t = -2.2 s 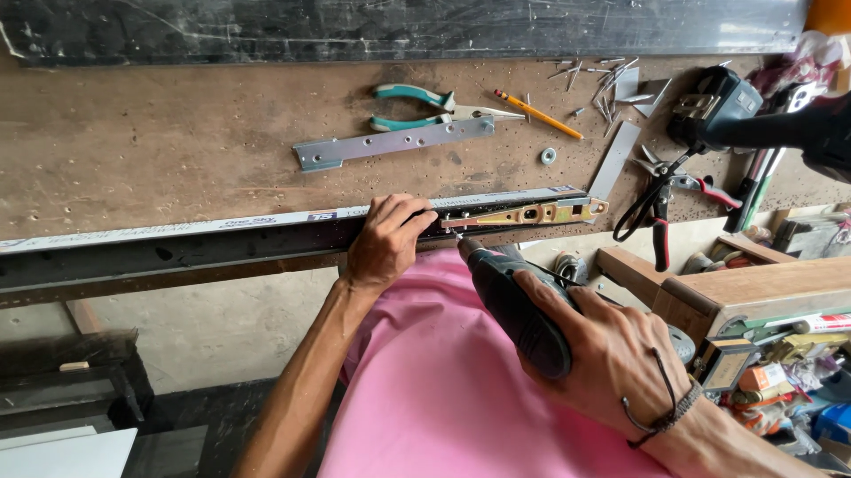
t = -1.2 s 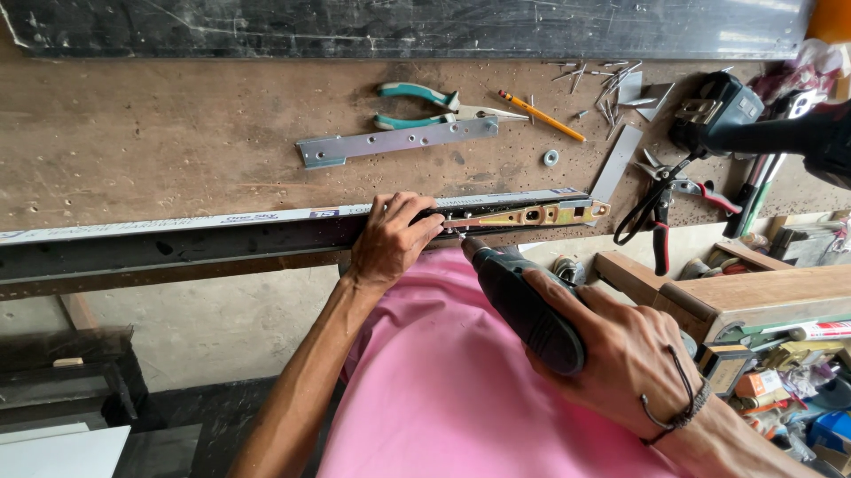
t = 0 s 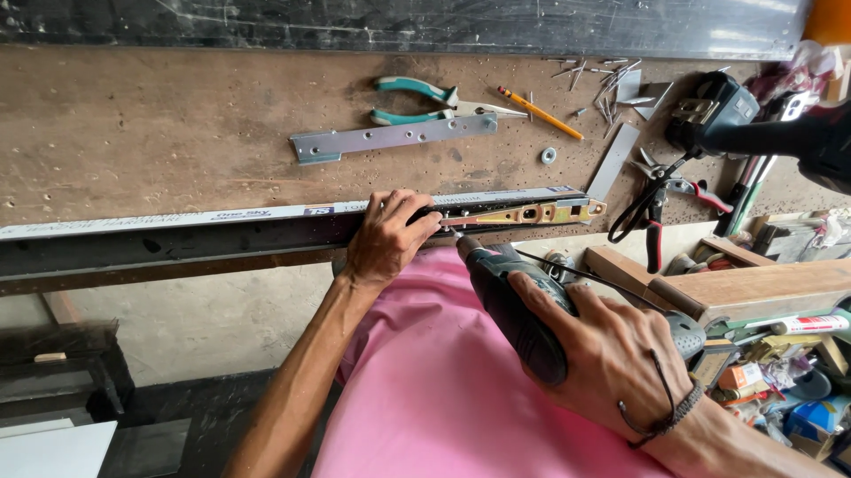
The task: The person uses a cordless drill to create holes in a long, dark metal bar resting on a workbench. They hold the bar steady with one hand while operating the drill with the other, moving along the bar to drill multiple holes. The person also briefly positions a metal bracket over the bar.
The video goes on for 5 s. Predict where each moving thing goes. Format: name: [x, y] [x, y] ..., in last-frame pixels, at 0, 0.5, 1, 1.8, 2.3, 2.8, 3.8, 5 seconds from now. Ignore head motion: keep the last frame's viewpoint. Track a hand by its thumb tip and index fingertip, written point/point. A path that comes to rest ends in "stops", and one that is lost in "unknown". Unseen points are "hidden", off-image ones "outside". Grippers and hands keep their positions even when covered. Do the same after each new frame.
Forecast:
long dark metal bar: [266, 234] [263, 232] [257, 232] [258, 230] [257, 233] [253, 233] [289, 228] [289, 228]
dark teal power drill: [519, 308] [520, 306] [580, 328] [583, 306] [576, 301] [619, 317] [665, 346] [681, 338]
brass-colored metal bracket: [528, 214] [529, 212] [532, 212] [535, 213] [531, 213] [536, 213] [532, 210] [530, 21]
left hand: [437, 222]/[437, 215] [435, 223]/[436, 216] [448, 231]/[440, 213] [456, 231]/[450, 214] [436, 223]/[434, 216] [447, 228]/[446, 215] [522, 208]/[516, 224] [504, 47]/[491, 31]
right hand: [530, 353]/[516, 273] [532, 346]/[517, 272] [583, 375]/[589, 290] [591, 350]/[590, 270] [583, 334]/[578, 267] [618, 362]/[631, 282] [659, 383]/[676, 311] [677, 372]/[693, 308]

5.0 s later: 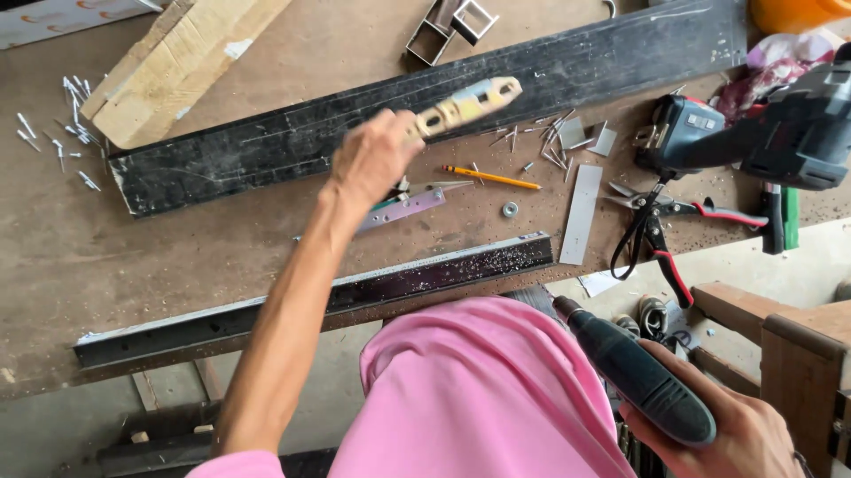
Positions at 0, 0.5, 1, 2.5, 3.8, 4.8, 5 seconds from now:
long dark metal bar: [326, 299] [326, 299] [302, 308] [306, 307] [318, 313] stops
dark teal power drill: [636, 372] [548, 350] [486, 340] [478, 340] [440, 326] [450, 329] [448, 332]
brass-colored metal bracket: [439, 117] [405, 107] stops
left hand: [421, 141]/[410, 132] [407, 213]/[399, 184] [442, 279]/[423, 261] [438, 276]/[423, 261] [408, 311]/[387, 270] stops
right hand: [632, 410]/[648, 338] [553, 398]/[551, 319] [495, 380]/[487, 310] [487, 378]/[479, 308] [460, 346]/[431, 290] [472, 357]/[439, 293] [466, 363]/[434, 299]

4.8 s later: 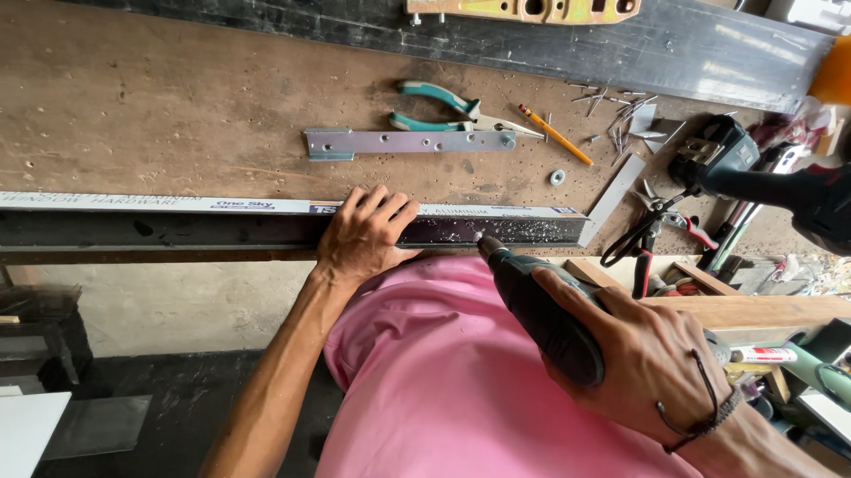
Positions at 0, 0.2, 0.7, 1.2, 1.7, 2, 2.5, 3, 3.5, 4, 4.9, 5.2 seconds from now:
dark teal power drill: [543, 312] [541, 315] [542, 317] [544, 314] [549, 308] [549, 309] [546, 309] [549, 306] [577, 287] [553, 290] [534, 300] [538, 302]
left hand: [422, 254]/[413, 208] [420, 256]/[412, 208] [427, 254]/[414, 208] [439, 258]/[414, 206] [439, 258]/[414, 208] [425, 253]/[413, 207] stops
right hand: [560, 346]/[541, 270] [555, 351]/[534, 276] [555, 358]/[534, 283] [559, 361]/[533, 282] [561, 355]/[536, 274] [568, 352]/[552, 271] [564, 350]/[548, 273] [565, 346]/[551, 268] [580, 335]/[575, 257] [574, 325]/[548, 254] [560, 336]/[522, 272] [553, 345]/[514, 285]

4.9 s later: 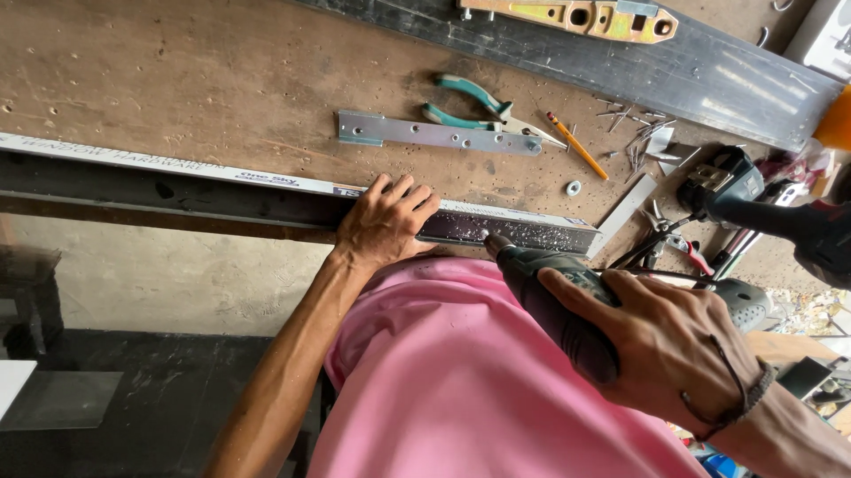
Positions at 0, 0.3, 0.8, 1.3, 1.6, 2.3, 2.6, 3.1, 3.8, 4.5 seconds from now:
long dark metal bar: [293, 203] [295, 202] [297, 202] [295, 201] [294, 201] [306, 204] [310, 203] [302, 204] stops
dark teal power drill: [556, 300] [560, 302] [563, 304] [565, 305] [562, 306] [561, 333] [552, 330] [551, 330] [558, 320] [561, 325]
left hand: [441, 247]/[434, 199] [437, 247]/[434, 201] [437, 246]/[432, 202] [439, 248]/[431, 202] [439, 247]/[430, 202] [490, 258]/[463, 202] [491, 256]/[463, 206] [484, 256]/[460, 205] [478, 255]/[458, 206] [476, 253]/[458, 205]
right hand: [578, 338]/[547, 271] [570, 346]/[539, 283] [561, 331]/[530, 286] [558, 333]/[527, 284] [567, 337]/[523, 288] [569, 381]/[573, 302] [556, 388]/[564, 304] [558, 382]/[562, 300] [553, 364]/[528, 304] [531, 360]/[519, 309]

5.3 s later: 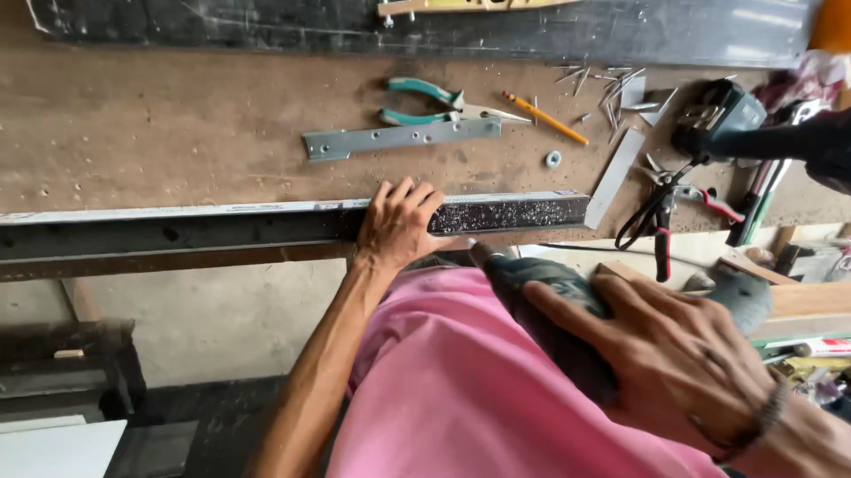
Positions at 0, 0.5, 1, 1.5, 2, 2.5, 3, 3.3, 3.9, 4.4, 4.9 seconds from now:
dark teal power drill: [558, 308] [569, 308] [564, 310] [559, 308] [552, 305] [547, 305] [534, 303] [532, 292] [532, 273] [522, 272] [512, 273]
left hand: [469, 248]/[439, 206] [484, 236]/[453, 193] [476, 236]/[462, 197] [484, 239]/[458, 198] [481, 237]/[460, 196] [481, 236]/[461, 197] [456, 247]/[432, 200] [447, 250]/[433, 198] [449, 249]/[429, 202] [456, 247]/[429, 203] [450, 242]/[430, 205]
right hand: [571, 364]/[532, 284] [578, 353]/[575, 272] [575, 363]/[574, 277] [564, 360]/[565, 275] [561, 351]/[558, 273] [558, 349]/[554, 274] [548, 350]/[525, 269] [545, 345]/[519, 260] [548, 304]/[514, 241] [534, 308]/[500, 241] [519, 301]/[480, 260]

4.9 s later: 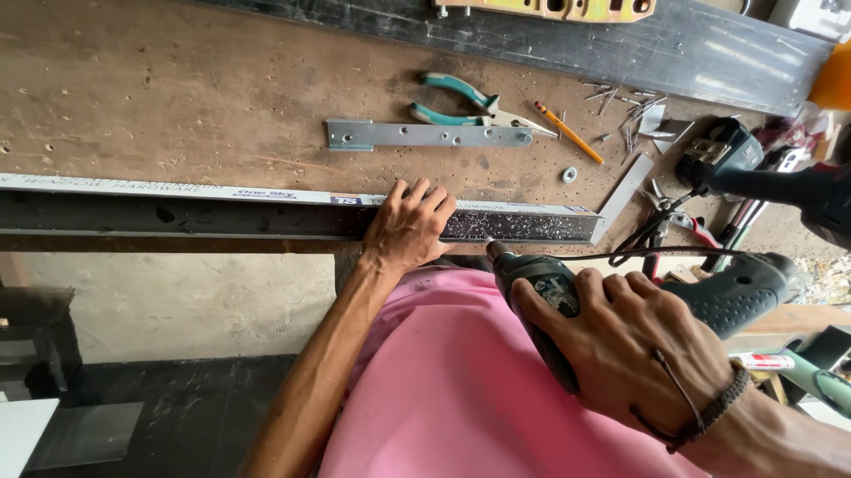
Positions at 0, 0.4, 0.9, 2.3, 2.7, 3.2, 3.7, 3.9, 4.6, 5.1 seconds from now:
long dark metal bar: [299, 218] [293, 216] [295, 215] [297, 326] [382, 360] [359, 354] [340, 350] [315, 371] [397, 162] hidden
dark teal power drill: [551, 295] [558, 295] [564, 300] [657, 287] [635, 252] [632, 198] [640, 191] [639, 196] [633, 208] [633, 208]
left hand: [459, 244]/[446, 205] [460, 244]/[447, 202] [459, 244]/[446, 203] [414, 314]/[397, 253] [386, 429]/[356, 382] unknown
right hand: [555, 323]/[517, 277] [570, 319]/[535, 265] [574, 334]/[533, 283] [632, 335]/[668, 291] [606, 305]/[637, 261] [577, 234]/[633, 192] [577, 219]/[647, 179] [573, 225]/[653, 186] [721, 254]/[751, 248] outside

